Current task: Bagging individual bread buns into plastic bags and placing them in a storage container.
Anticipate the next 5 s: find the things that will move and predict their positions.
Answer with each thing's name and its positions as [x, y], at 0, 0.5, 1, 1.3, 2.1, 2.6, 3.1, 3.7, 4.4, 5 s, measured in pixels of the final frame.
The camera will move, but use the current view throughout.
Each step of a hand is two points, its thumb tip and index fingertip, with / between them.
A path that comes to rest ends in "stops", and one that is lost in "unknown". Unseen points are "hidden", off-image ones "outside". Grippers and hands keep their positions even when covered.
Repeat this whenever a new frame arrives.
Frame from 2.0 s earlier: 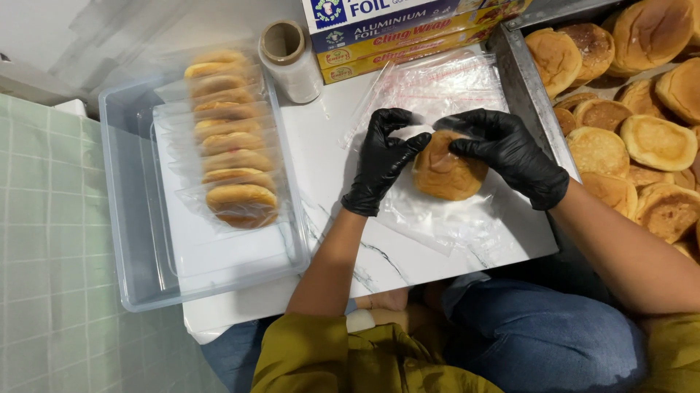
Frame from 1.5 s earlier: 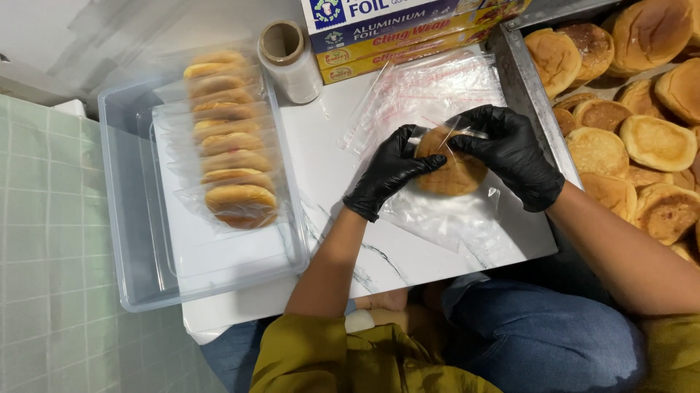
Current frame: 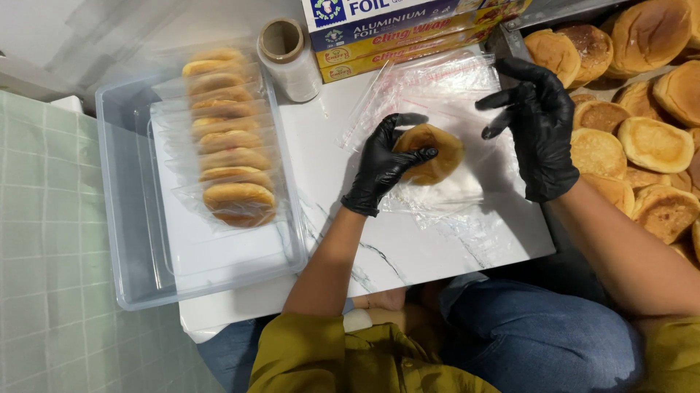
golden bread bun: [430, 155] [428, 162] [431, 167] [433, 180] [438, 169] [431, 150] [432, 137] [437, 144] [426, 151] [430, 157]
clear zip plastic bag: [440, 154] [443, 158] [444, 160] [444, 171] [449, 162] [441, 143] [433, 122] [439, 130] [430, 130] [432, 139]
left hand: [430, 162]/[419, 120] [441, 156]/[423, 124] [437, 147]/[424, 127] [424, 129]/[420, 129] [437, 156]/[425, 132] [420, 142]/[410, 121] [406, 128]/[401, 109] [420, 120]/[417, 110] [409, 114]/[410, 110] [411, 127]/[410, 121]
right hand: [518, 90]/[509, 70] [454, 155]/[457, 130] [447, 157]/[450, 128] [456, 143]/[452, 139] [460, 134]/[459, 133] [506, 101]/[510, 66] [448, 141]/[454, 125] [447, 122]/[454, 110] [482, 112]/[485, 108] [475, 131]/[458, 125]

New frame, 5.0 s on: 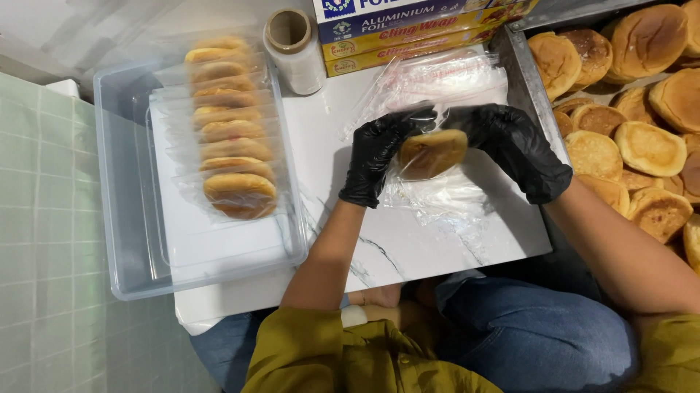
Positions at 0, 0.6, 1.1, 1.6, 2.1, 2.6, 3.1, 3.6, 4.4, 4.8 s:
golden bread bun: [432, 154] [451, 138] [457, 127] [450, 140] [434, 126] [437, 125] [438, 133] [445, 138] [434, 93] [435, 114]
clear zip plastic bag: [434, 136] [460, 111] [468, 103] [459, 111] [447, 98] [444, 98] [452, 109] [449, 122] [442, 101] [442, 112]
left hand: [414, 124]/[413, 118] [429, 124]/[425, 101] [414, 127]/[417, 121] [443, 143]/[421, 97] [421, 127]/[407, 111] [423, 125]/[409, 110] [415, 112]/[415, 104] [415, 108]/[411, 102] [409, 102]/[403, 96] [402, 110]/[399, 108]
right hand: [477, 130]/[461, 124] [504, 93]/[496, 94] [518, 89]/[516, 93] [502, 90]/[497, 94] [470, 107]/[480, 95] [451, 140]/[460, 118] [473, 108]/[475, 103] [498, 94]/[483, 93] [485, 93]/[492, 89] [496, 97]/[498, 101]

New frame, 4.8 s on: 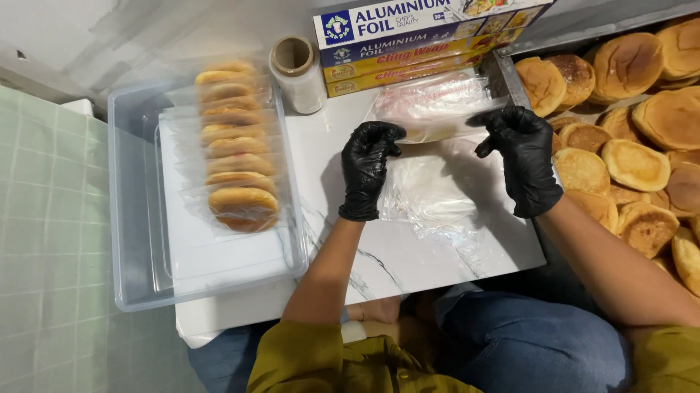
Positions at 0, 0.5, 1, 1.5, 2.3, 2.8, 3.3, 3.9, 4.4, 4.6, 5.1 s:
golden bread bun: [429, 132] [428, 139] [427, 137] [425, 134] [429, 162] [428, 165] [426, 172] [422, 169] [426, 174] stops
clear zip plastic bag: [435, 130] [434, 134] [433, 132] [431, 129] [433, 153] [428, 155] [423, 160] stops
left hand: [397, 129]/[395, 126] [389, 127]/[385, 109] [409, 132]/[402, 126] [405, 129]/[399, 114] [396, 126]/[397, 121] [389, 133]/[397, 129] [380, 140]/[389, 135] [375, 137]/[386, 134] [380, 133]/[389, 132] stops
right hand: [486, 117]/[488, 120] [491, 115]/[497, 95] [481, 120]/[480, 108] [470, 124]/[476, 105] [489, 115]/[488, 118] [485, 110]/[480, 122] [474, 114]/[475, 118] [459, 130]/[470, 121] [453, 150]/[442, 136] [471, 134]/[463, 138] [435, 161]/[423, 139]

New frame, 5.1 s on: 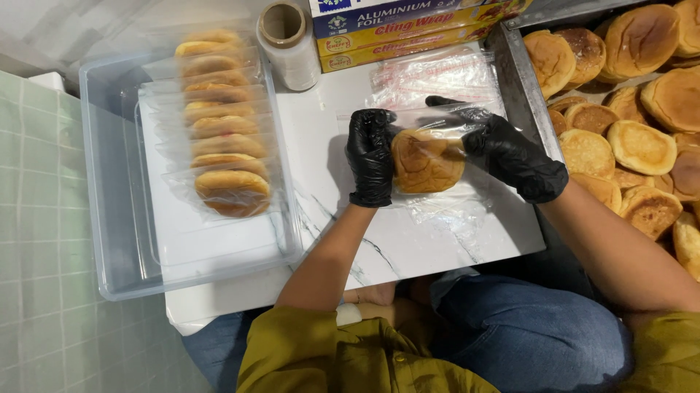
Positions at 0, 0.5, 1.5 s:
golden bread bun: [428, 160] [429, 159] [434, 175]
clear zip plastic bag: [427, 147] [430, 149] [433, 165]
left hand: [381, 113]/[388, 114] [377, 108]/[383, 114] [422, 141]/[417, 134]
right hand: [439, 148]/[426, 124] [433, 149]/[442, 137] [448, 167]/[460, 157]

